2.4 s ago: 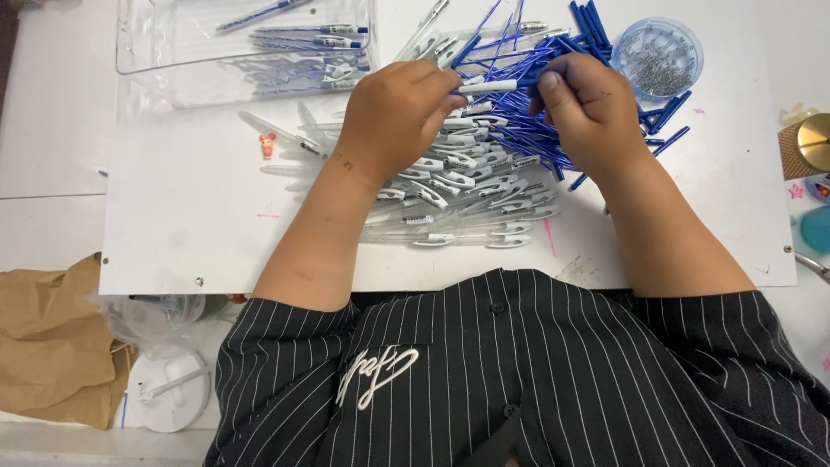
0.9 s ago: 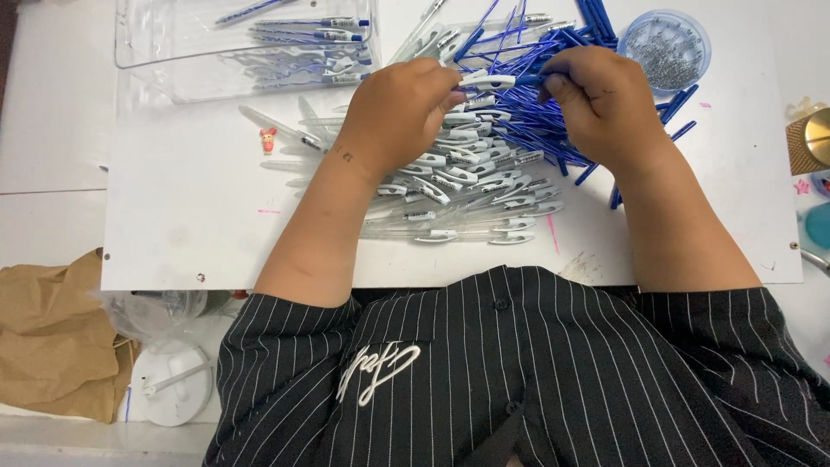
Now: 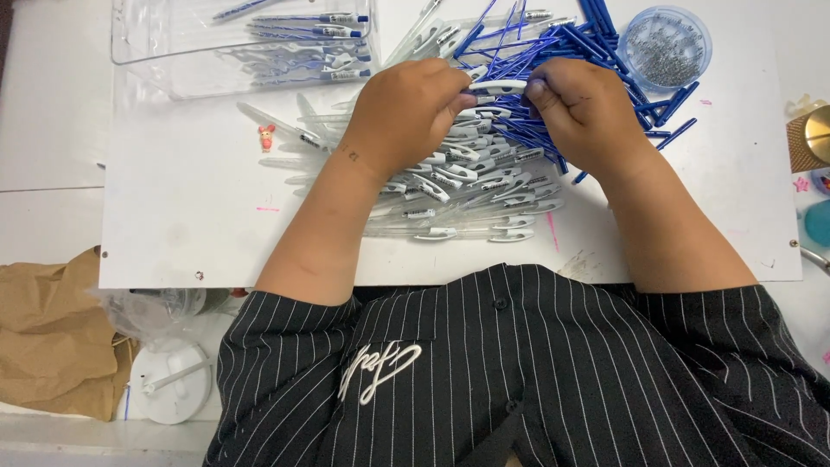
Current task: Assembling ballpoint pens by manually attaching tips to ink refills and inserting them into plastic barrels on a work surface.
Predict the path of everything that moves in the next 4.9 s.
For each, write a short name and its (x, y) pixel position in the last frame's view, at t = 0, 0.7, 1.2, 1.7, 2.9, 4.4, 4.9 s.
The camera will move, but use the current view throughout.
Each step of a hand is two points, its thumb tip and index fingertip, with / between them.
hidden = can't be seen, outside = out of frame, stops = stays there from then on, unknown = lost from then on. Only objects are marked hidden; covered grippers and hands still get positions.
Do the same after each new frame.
left hand: (469, 99)/(460, 101) (475, 95)/(476, 81) (290, 30)/(304, 15) (409, 92)/(400, 100) (439, 67)/(443, 58) (437, 78)/(443, 64) (431, 74)/(438, 64)
right hand: (535, 86)/(538, 105) (560, 54)/(545, 109) (650, 1)/(613, 41) unknown

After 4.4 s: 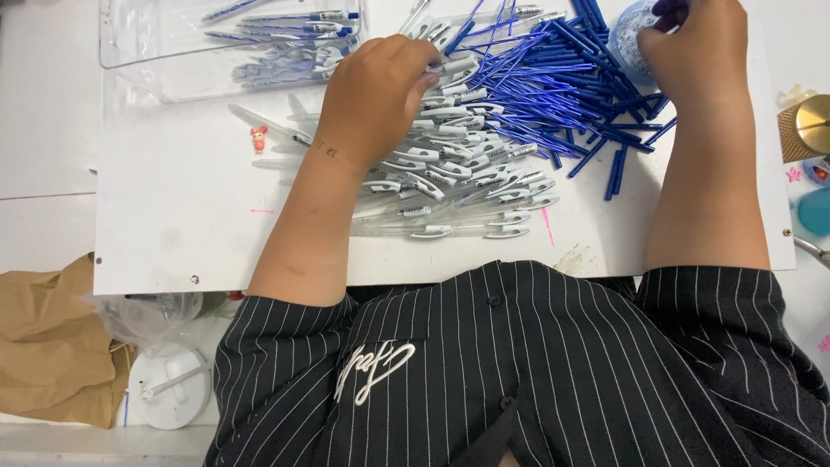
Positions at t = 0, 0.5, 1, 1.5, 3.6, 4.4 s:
right hand: (653, 32)/(657, 15) outside (646, 15)/(657, 7) (640, 28)/(646, 26) (656, 22)/outside (650, 30)/(657, 10)

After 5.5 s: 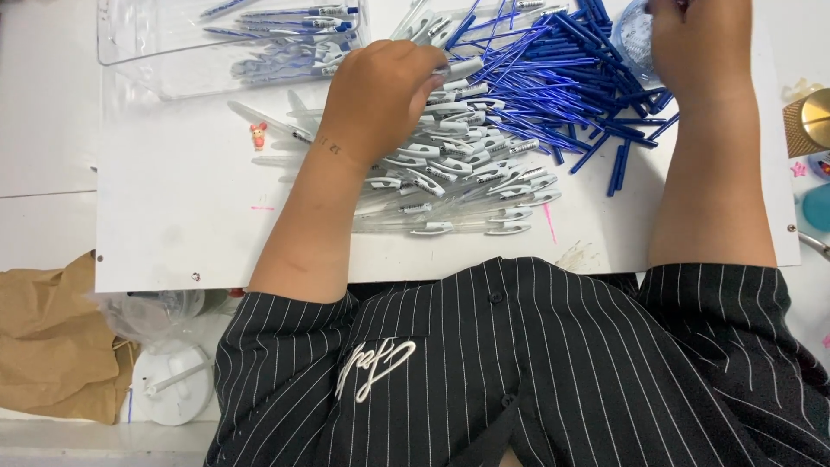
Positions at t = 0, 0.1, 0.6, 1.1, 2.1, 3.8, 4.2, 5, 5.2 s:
clear pen barrel with white clip: (446, 73) (453, 74) (468, 86) (474, 93) (460, 71) (472, 78) (447, 37) (449, 51) (457, 53)
dark blue pen plunger: hidden hidden hidden hidden hidden hidden hidden (577, 14) (554, 47)
left hand: (436, 80)/(443, 65) (441, 79)/(450, 66) (454, 88)/(463, 75) (463, 95)/(469, 85) (449, 80)/(455, 66) (464, 85)/(471, 72) (435, 52)/(440, 37) (444, 65)/(447, 49) (447, 66)/(450, 50)

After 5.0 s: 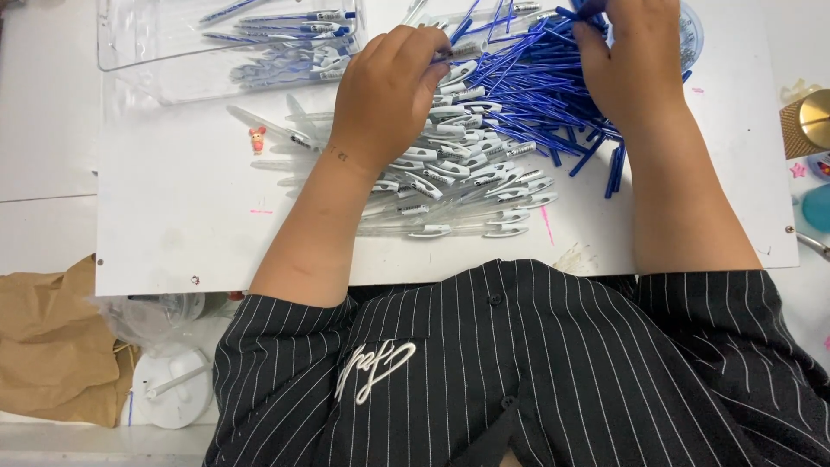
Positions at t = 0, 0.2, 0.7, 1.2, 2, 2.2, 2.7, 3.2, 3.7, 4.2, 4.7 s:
clear pen barrel with white clip: (446, 54) (454, 57) (466, 76) (471, 82) (478, 77) (478, 77) (468, 70) (472, 73) (478, 76) stops
dark blue pen plunger: (573, 17) (550, 49) (521, 75) (513, 82) (516, 74) (516, 72) (518, 67) (519, 69) hidden hidden hidden
left hand: (441, 68)/(444, 52) (444, 70)/(447, 54) (456, 83)/(464, 67) (461, 93)/(479, 50) (473, 93)/(475, 46) (475, 92)/(470, 66) (463, 83)/(461, 62) (467, 85)/(464, 70) (469, 89)/(466, 75) stops
right hand: (578, 22)/(583, 14) (547, 48)/(551, 42) (514, 80)/(516, 71) (506, 85)/(506, 69) (538, 69)/(532, 73) (537, 61)/(534, 73) (536, 65)/(530, 57) (525, 73)/(523, 66) (534, 69)/(528, 79) (531, 70)/(526, 68) (539, 65)/(532, 69)

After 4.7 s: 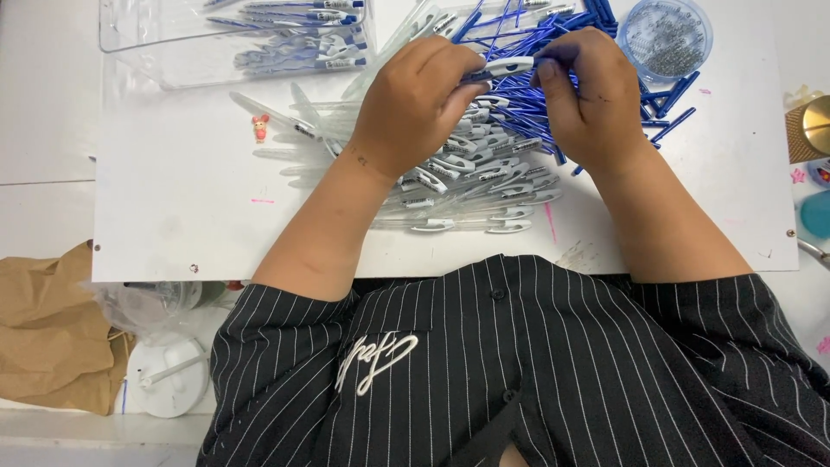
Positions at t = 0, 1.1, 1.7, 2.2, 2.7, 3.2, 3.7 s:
clear pen barrel with white clip: hidden hidden hidden (449, 41) (469, 44) (473, 61) (463, 37)
left hand: (483, 85)/(480, 67) (423, 59)/(405, 28) (413, 53)/(395, 56) (432, 53)/(416, 49) (448, 60)/(453, 40) (452, 67)/(463, 57) (447, 51)/(441, 47)
right hand: (549, 60)/(542, 64) (651, 2)/outside (638, 25)/(650, 24) (666, 19)/(673, 16) (560, 45)/(560, 32) (531, 69)/(528, 50) (516, 86)/(509, 74)

